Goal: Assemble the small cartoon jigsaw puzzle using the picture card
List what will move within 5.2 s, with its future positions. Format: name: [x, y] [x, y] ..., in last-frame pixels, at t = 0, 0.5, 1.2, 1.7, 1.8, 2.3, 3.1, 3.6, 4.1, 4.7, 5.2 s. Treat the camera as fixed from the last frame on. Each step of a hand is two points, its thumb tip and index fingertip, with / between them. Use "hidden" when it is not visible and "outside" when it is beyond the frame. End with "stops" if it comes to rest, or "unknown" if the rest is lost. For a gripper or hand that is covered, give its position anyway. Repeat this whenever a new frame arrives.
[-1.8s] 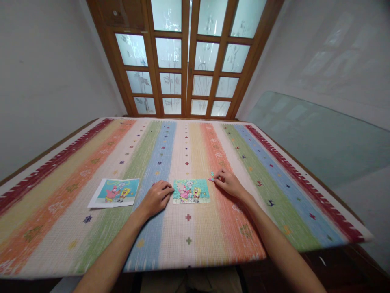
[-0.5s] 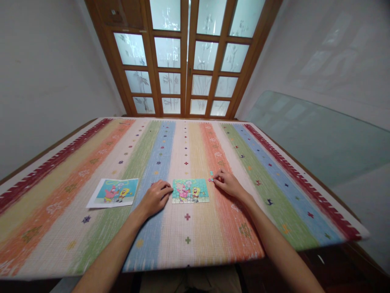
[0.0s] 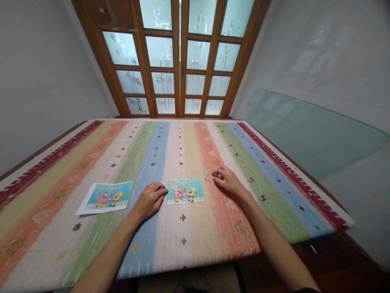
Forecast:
pink and teal puzzle piece: [207, 179] [207, 178] [203, 180] [194, 185] [191, 186] [178, 186] [174, 184] [172, 185] [175, 184] [176, 188] [178, 189]
left hand: [163, 193]/[169, 193] [163, 193]/[169, 194] [164, 194]/[170, 193] [164, 193]/[172, 189] [164, 193]/[172, 189] [164, 192]/[171, 189] [165, 194]/[172, 191] [165, 195]/[172, 193] [165, 195]/[173, 193] [168, 199]/[177, 196] [169, 198]/[178, 197]
right hand: [214, 178]/[211, 176] [210, 179]/[208, 178] [205, 180]/[205, 181] [194, 188]/[196, 188] [192, 189]/[193, 189] [178, 188]/[179, 187] [177, 184]/[173, 186] [175, 184]/[170, 186] [176, 185]/[174, 185] [177, 188]/[174, 188] [182, 187]/[177, 189]

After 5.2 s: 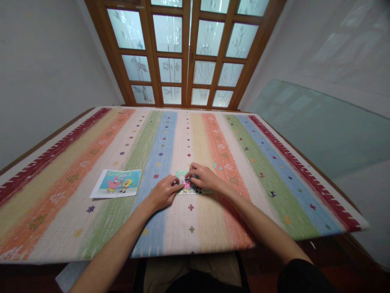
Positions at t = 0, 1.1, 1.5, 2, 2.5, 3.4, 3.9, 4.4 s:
teal puzzle piece: [221, 168] [221, 168] [221, 168] [220, 169] [214, 170] [183, 181] [181, 180] [180, 177]
left hand: [177, 188]/[186, 188] [179, 189]/[188, 187] [179, 189]/[188, 186] [177, 189]/[187, 187] [177, 189]/[186, 188] [181, 186]/[184, 180] [180, 185]/[180, 181] [182, 184]/[178, 183]
right hand: [190, 179]/[184, 180] [192, 186]/[185, 184] [203, 180]/[197, 178] [222, 170]/[221, 170] [216, 170]/[216, 170] [186, 185]/[182, 182] [183, 180]/[182, 182] [180, 177]/[181, 179]

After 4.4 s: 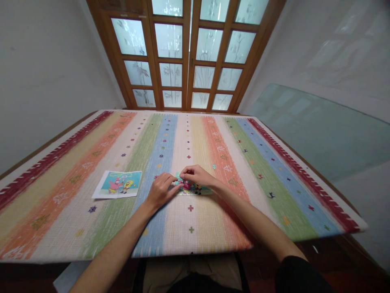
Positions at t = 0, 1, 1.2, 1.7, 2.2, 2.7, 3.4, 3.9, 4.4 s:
left hand: [182, 185]/[178, 184] [181, 181]/[181, 178] [181, 180]/[179, 179] [180, 182]/[180, 180] [183, 191]/[186, 181] [184, 192]/[186, 183] [184, 191]/[186, 183] [181, 187]/[184, 178] [178, 186]/[179, 175]
right hand: [180, 177]/[181, 180] [181, 174]/[183, 178] [181, 174]/[182, 177] [187, 176]/[184, 177] [186, 177]/[184, 178] [192, 180]/[187, 179] [192, 183]/[186, 180] [214, 170]/[212, 167] [216, 169]/[215, 167]

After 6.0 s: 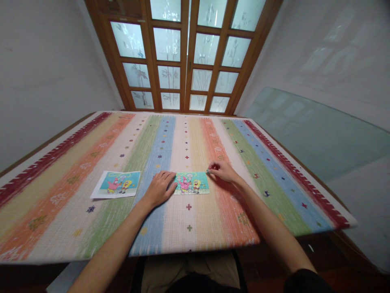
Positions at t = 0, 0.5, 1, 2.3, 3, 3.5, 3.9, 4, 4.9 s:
teal puzzle piece: [208, 172] [180, 176] [178, 176] hidden hidden hidden hidden hidden hidden
right hand: [208, 171]/[208, 171] [181, 177]/[179, 176] [180, 178]/[178, 176] [207, 177]/[204, 178] [206, 191]/[204, 174] [206, 192]/[205, 173] [206, 191]/[205, 174] [206, 190]/[205, 174] [208, 194]/[205, 172]

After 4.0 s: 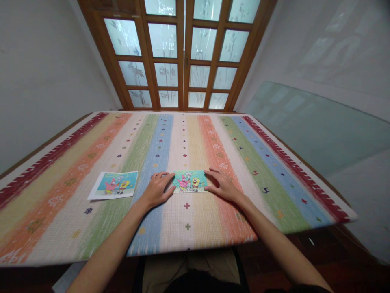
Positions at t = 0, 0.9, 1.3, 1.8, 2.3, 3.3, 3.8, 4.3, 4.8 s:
cartoon picture card: [114, 186] [114, 186] [114, 186] [114, 186] [114, 186] [115, 184] [118, 184] [161, 159] [185, 156]
left hand: [173, 186]/[176, 175] [173, 190]/[174, 171] [173, 189]/[173, 168] [173, 190]/[175, 169] [177, 189]/[175, 168] [106, 181]/[100, 185] [100, 182]/[100, 183] [147, 156]/[144, 155] [174, 152]/[169, 152]
right hand: [205, 188]/[203, 173] [207, 192]/[203, 170] [208, 188]/[204, 169] [208, 190]/[204, 170] [206, 189]/[202, 170] [200, 178]/[196, 173] [197, 178]/[194, 176] [193, 160]/[191, 161] [198, 157]/[200, 161]

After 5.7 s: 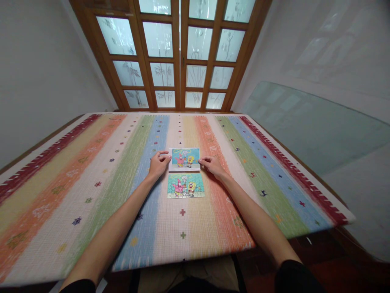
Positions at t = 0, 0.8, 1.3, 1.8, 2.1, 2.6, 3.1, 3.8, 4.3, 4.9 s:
left hand: [173, 156]/[168, 154] [173, 160]/[172, 162] [170, 171]/[170, 168] [170, 191]/[171, 176] [171, 191]/[171, 175] [173, 193]/[173, 176] [178, 192]/[178, 175] [167, 194]/[169, 174] [169, 196]/[170, 175] [165, 193]/[170, 181]
right hand: [197, 160]/[200, 164] [198, 163]/[197, 161] [199, 171]/[199, 170] [201, 194]/[198, 176] [200, 194]/[198, 176] [200, 194]/[198, 178] [193, 191]/[190, 179] [203, 194]/[200, 175] [202, 195]/[200, 175] [202, 191]/[199, 178]

